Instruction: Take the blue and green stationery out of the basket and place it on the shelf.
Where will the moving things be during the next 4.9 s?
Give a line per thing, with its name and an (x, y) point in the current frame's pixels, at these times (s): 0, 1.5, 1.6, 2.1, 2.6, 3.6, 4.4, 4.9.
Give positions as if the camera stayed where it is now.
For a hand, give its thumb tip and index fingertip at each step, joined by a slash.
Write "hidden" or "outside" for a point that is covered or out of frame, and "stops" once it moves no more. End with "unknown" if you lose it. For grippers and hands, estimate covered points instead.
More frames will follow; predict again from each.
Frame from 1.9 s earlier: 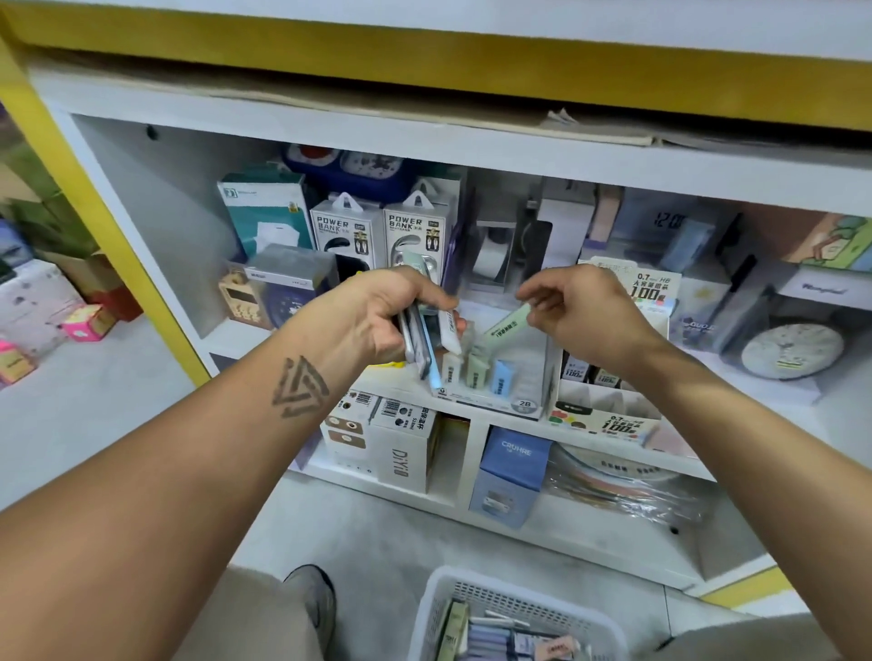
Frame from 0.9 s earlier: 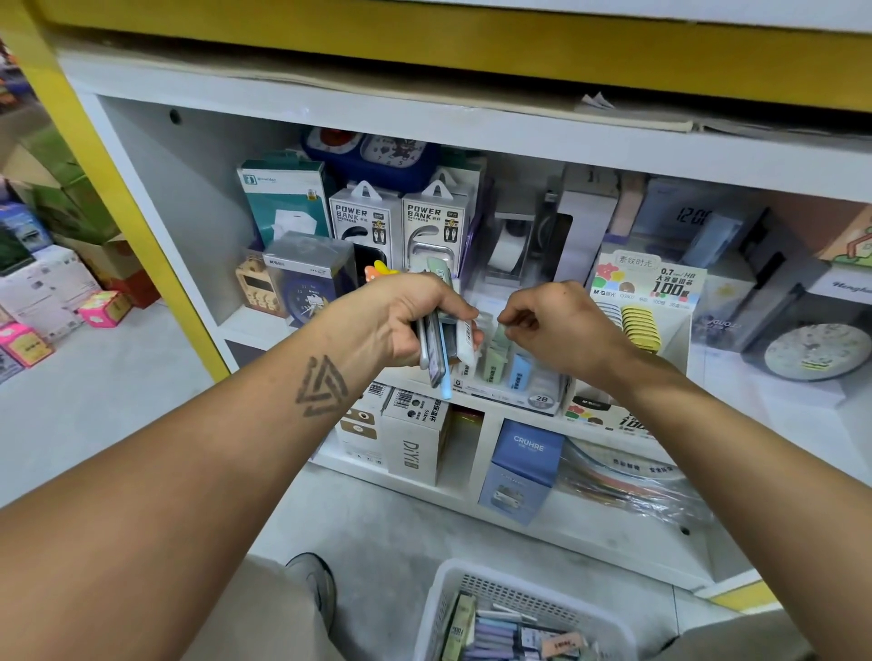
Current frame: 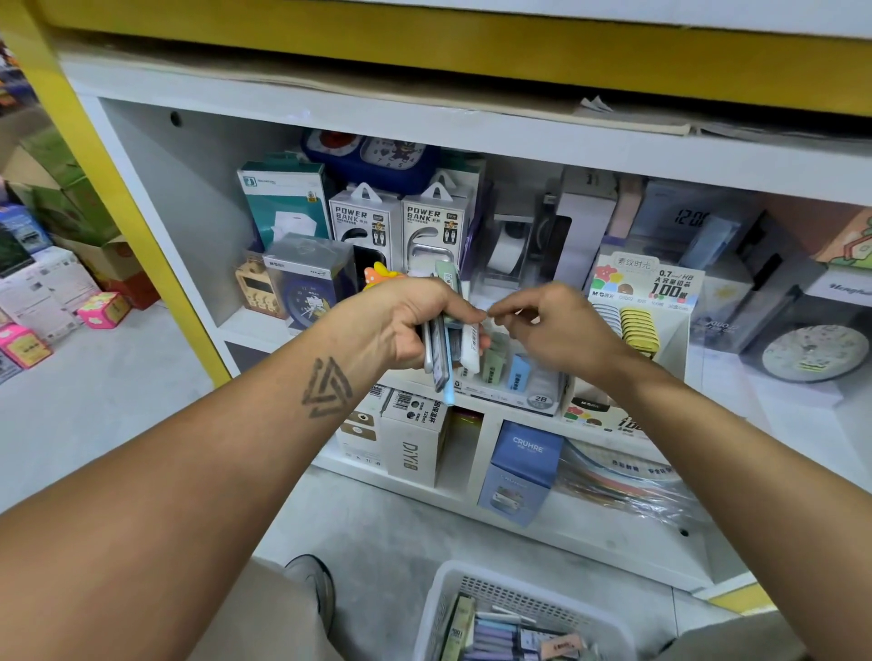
bunch of lead cases and erasers: (437, 349) (433, 334) (428, 335) (419, 338) (420, 342) (425, 342) (468, 335) (435, 332)
white eraser: (470, 345) (519, 300) (510, 295) (489, 302) (478, 311) (479, 316) hidden hidden
white eraser: hidden hidden hidden hidden hidden hidden (562, 293) (540, 302)
light blue pen: (448, 368) (445, 356) (440, 357) (431, 358) (432, 362) (437, 363) (477, 356) (446, 350)
left hand: (481, 329)/(489, 329) (463, 309)/(470, 310) (457, 307)/(464, 307) (447, 312)/(454, 312) (450, 316)/(455, 317) (461, 319)/(468, 320) (497, 323)/(506, 318) (461, 317)/(471, 313)
right hand: (505, 315)/(487, 308) (539, 298)/(532, 281) (529, 295)/(525, 275) (505, 300)/(499, 286) (492, 303)/(489, 300) (501, 301)/(481, 295) (552, 282)/(542, 273) (534, 302)/(546, 284)

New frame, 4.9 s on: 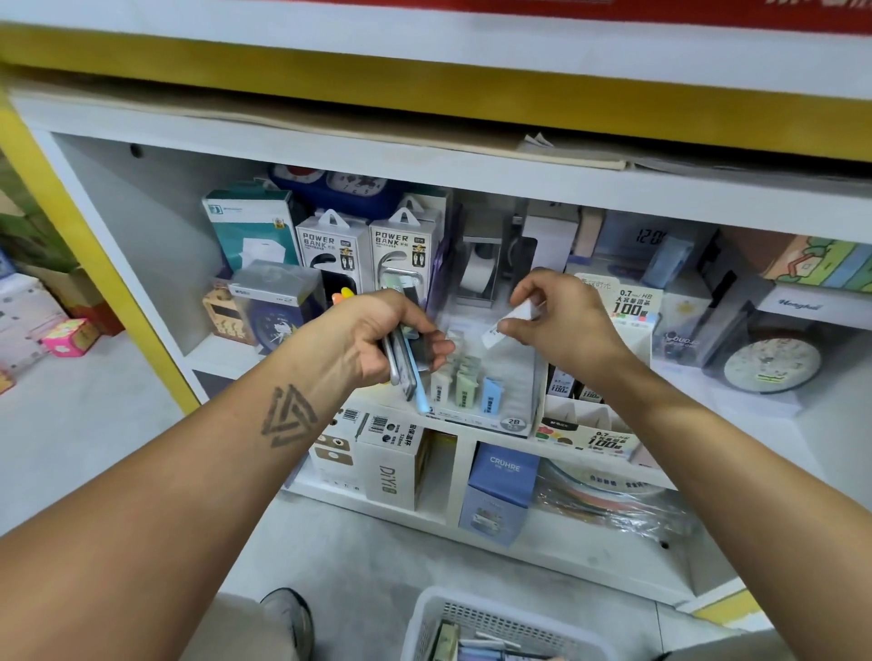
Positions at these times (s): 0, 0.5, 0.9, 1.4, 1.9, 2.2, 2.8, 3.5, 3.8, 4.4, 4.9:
bunch of lead cases and erasers: (403, 357) (396, 364) (397, 365) (411, 363) (488, 359) (533, 370) (526, 373) (518, 367) (509, 370) (478, 362) (508, 376)
white eraser: (508, 323) (468, 316) (462, 326) hidden hidden hidden hidden hidden hidden hidden hidden
white-capped pencil lead case: hidden hidden hidden hidden (522, 334) (593, 342) (676, 352) (615, 369) (592, 393) (594, 413) (594, 413)
white-capped pencil lead case: hidden hidden hidden hidden hidden hidden hidden hidden hidden (564, 366) (587, 374)
green eraser: hidden hidden hidden hidden (491, 298) (538, 317) (522, 311) (500, 308) (497, 310) (472, 305) (493, 317)
light blue pen: (414, 375) (407, 378) (408, 381) (419, 380) (476, 390) (530, 398) (527, 393) (517, 394) (509, 396) (493, 380) (509, 405)
left hand: (429, 341)/(439, 337) (419, 344)/(429, 340) (419, 344)/(427, 341) (440, 348)/(451, 344) (527, 355)/(548, 349) (579, 362)/(603, 357) (554, 355)/(562, 351) (540, 350)/(548, 349) (536, 354)/(543, 351) (496, 334)/(507, 328) (525, 363)/(534, 359)
right hand: (502, 324)/(513, 306) (492, 311)/(476, 302) (477, 319)/(467, 315) (471, 310)/(455, 296) (525, 300)/(503, 299) (584, 303)/(567, 295) (664, 298)/(665, 303) (597, 337)/(596, 327) (596, 337)/(584, 341) (596, 366)/(575, 344) (593, 346)/(587, 324)

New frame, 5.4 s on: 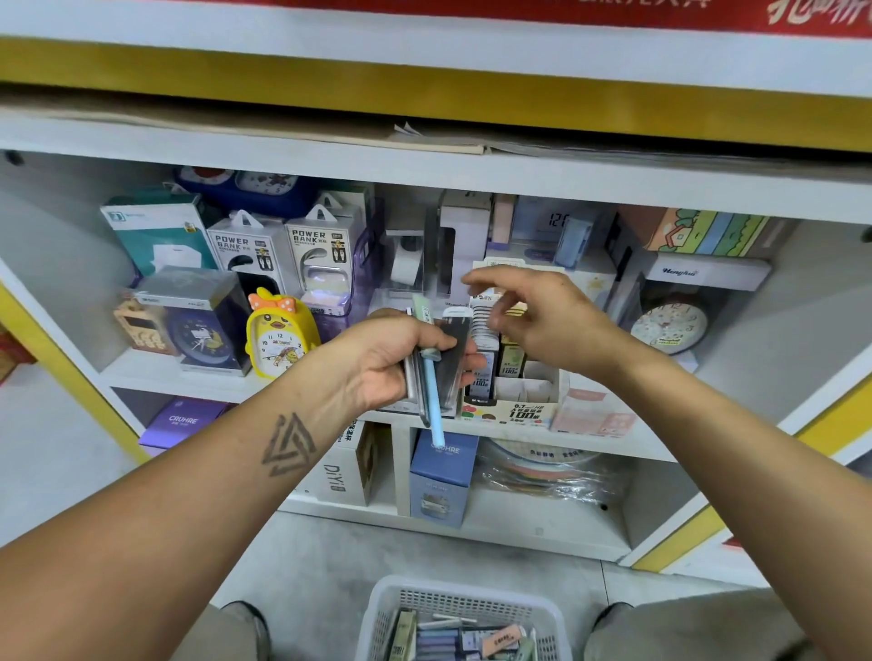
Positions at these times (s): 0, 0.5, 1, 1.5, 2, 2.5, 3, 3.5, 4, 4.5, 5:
bunch of lead cases and erasers: (431, 365) (393, 364) (410, 366) (396, 378) (331, 363) (294, 357) (303, 361) (317, 357) (355, 329) (394, 371) (463, 358)
white-capped pencil lead case: (451, 357) (468, 353) (484, 371) (481, 381) stops
green eraser: (422, 312) (382, 301) (427, 321) (453, 322) (395, 313) (395, 317) (390, 346) (389, 354) hidden hidden hidden
light blue pen: (433, 398) (414, 380) (425, 396) (406, 402) (343, 379) (310, 372) (321, 378) (334, 375) (384, 330) (477, 306) (612, 303)
left hand: (451, 352)/(468, 347) (417, 335)/(426, 334) (448, 325)/(456, 318) (453, 323)/(463, 332) (384, 303)/(389, 320) (334, 303)/(335, 315) (339, 310)/(340, 316) (343, 295)/(340, 308) (348, 269)/(373, 288) (458, 318)/(452, 323) (492, 296)/(513, 328)
right hand: (493, 320)/(464, 285) (501, 333)/(489, 312) (490, 342)/(477, 325) (463, 298)/(463, 294) (392, 322)/(387, 317) (405, 297)/(403, 292) (393, 333)/(391, 332) (381, 331)/(371, 329) (386, 356)/(391, 322) (471, 319)/(477, 248) (631, 255)/(626, 239)

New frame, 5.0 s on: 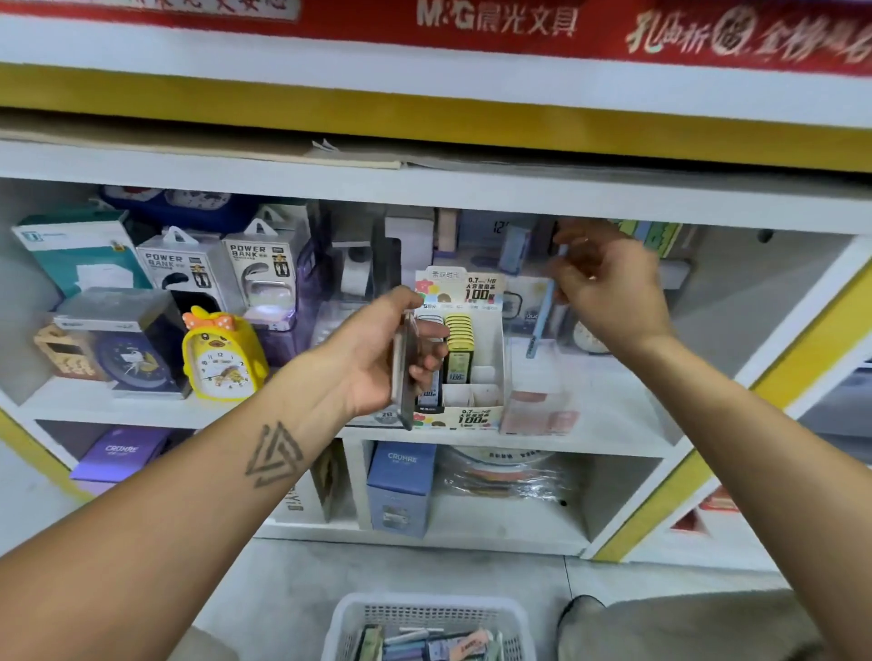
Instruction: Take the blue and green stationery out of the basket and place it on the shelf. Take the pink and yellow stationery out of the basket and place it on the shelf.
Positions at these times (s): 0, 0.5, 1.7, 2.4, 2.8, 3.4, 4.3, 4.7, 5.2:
bunch of lead cases and erasers: (403, 368) (437, 363) hidden hidden hidden hidden hidden hidden hidden
white-capped pencil lead case: hidden (439, 367) (434, 329) (432, 383) stops
white eraser: hidden (429, 360) (332, 360) (383, 352) (382, 343) (368, 320) (333, 326) (332, 334) hidden
left hand: (429, 305)/(452, 335) (461, 300)/(473, 308) (344, 301)/(358, 302) (391, 310)/(399, 301) (387, 292)/(401, 283) (285, 344)/(319, 326) (296, 384)/(323, 347) (293, 383)/(321, 350) (344, 480)/(352, 479)
right hand: (559, 260)/(554, 245) (544, 290)/(542, 287) (438, 283)/(438, 273) (437, 358)/(438, 361) (373, 338)/(380, 303) (381, 304)/(377, 302) (358, 322)/(344, 317) (356, 333)/(326, 311) (390, 455)/(368, 456)

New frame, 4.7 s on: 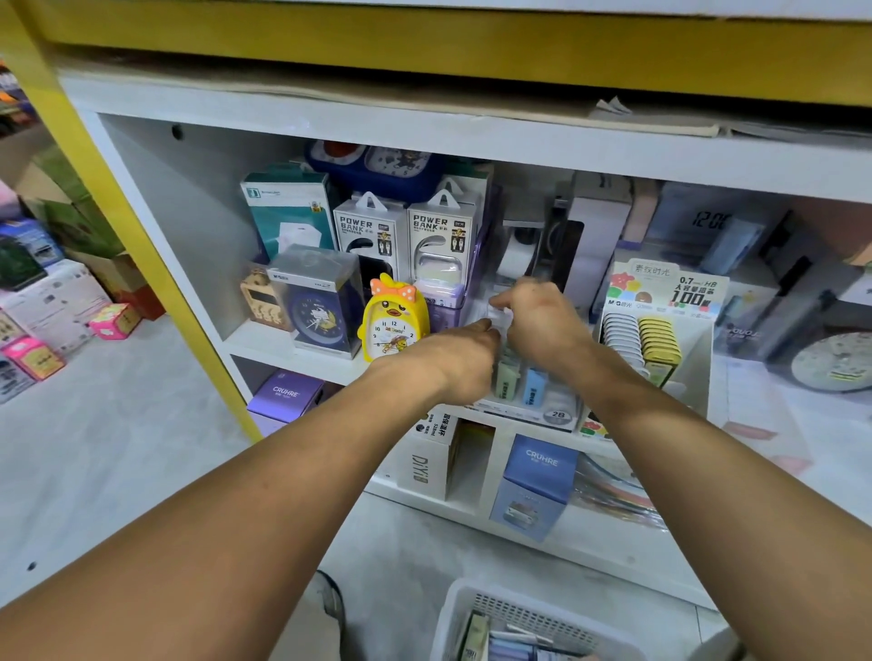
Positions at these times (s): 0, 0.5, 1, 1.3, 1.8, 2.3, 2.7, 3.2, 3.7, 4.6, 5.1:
left hand: (470, 366)/(493, 335) (518, 479)/(524, 479) outside outside outside/(475, 626) outside/(501, 637) outside outside outside outside outside
right hand: (527, 322)/(495, 294) (569, 464)/(541, 459) outside outside outside outside outside outside outside outside/(575, 657) outside

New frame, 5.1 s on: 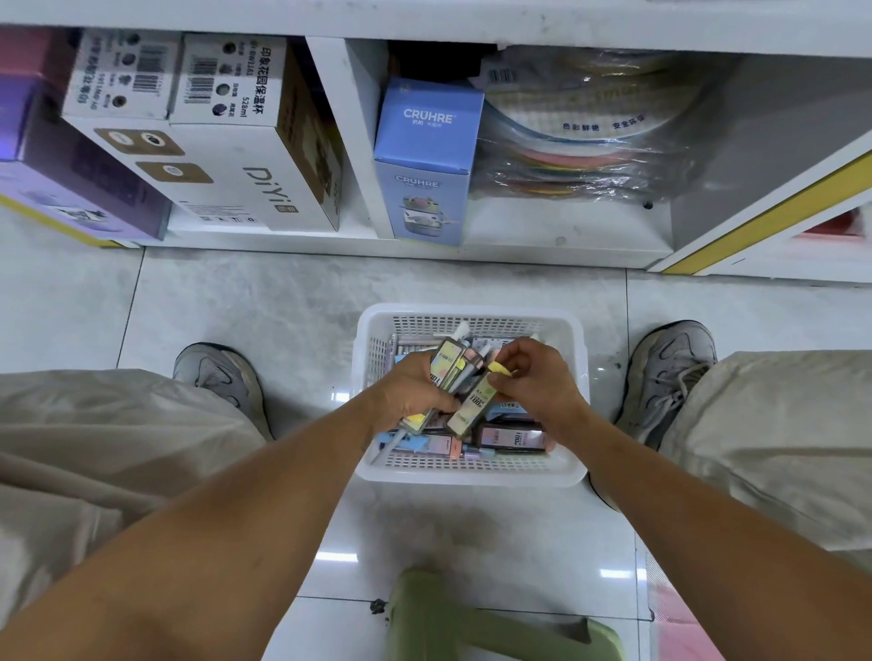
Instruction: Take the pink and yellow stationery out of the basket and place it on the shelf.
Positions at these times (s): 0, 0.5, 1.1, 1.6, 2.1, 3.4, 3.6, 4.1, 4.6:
bunch of yellow lead cases and pens: (436, 380) (446, 382) (428, 375) (422, 374) (429, 380) (437, 306) (415, 213) hidden outside
yellow pencil lead case: (477, 399) (467, 396) (444, 384) (440, 381) (453, 370) (466, 306) (465, 207) hidden hidden
pink pencil lead cases: (512, 438) (512, 438) (505, 424) (499, 413) (471, 401) (473, 370) (494, 328) hidden hidden
blue eraser: hidden hidden hidden hidden hidden (530, 324) (564, 280) outside outside
left hand: (459, 414)/(465, 383) (466, 418)/(478, 384) (449, 412)/(454, 380) (452, 409)/(455, 375) (476, 398)/(465, 360) (477, 363)/(493, 315) (491, 305)/(518, 238) unknown
right hand: (491, 380)/(498, 366) (516, 400)/(502, 375) (495, 426)/(485, 402) (487, 404)/(506, 398) (472, 382)/(476, 380) (519, 318)/(507, 297) (541, 237)/(544, 232) unknown

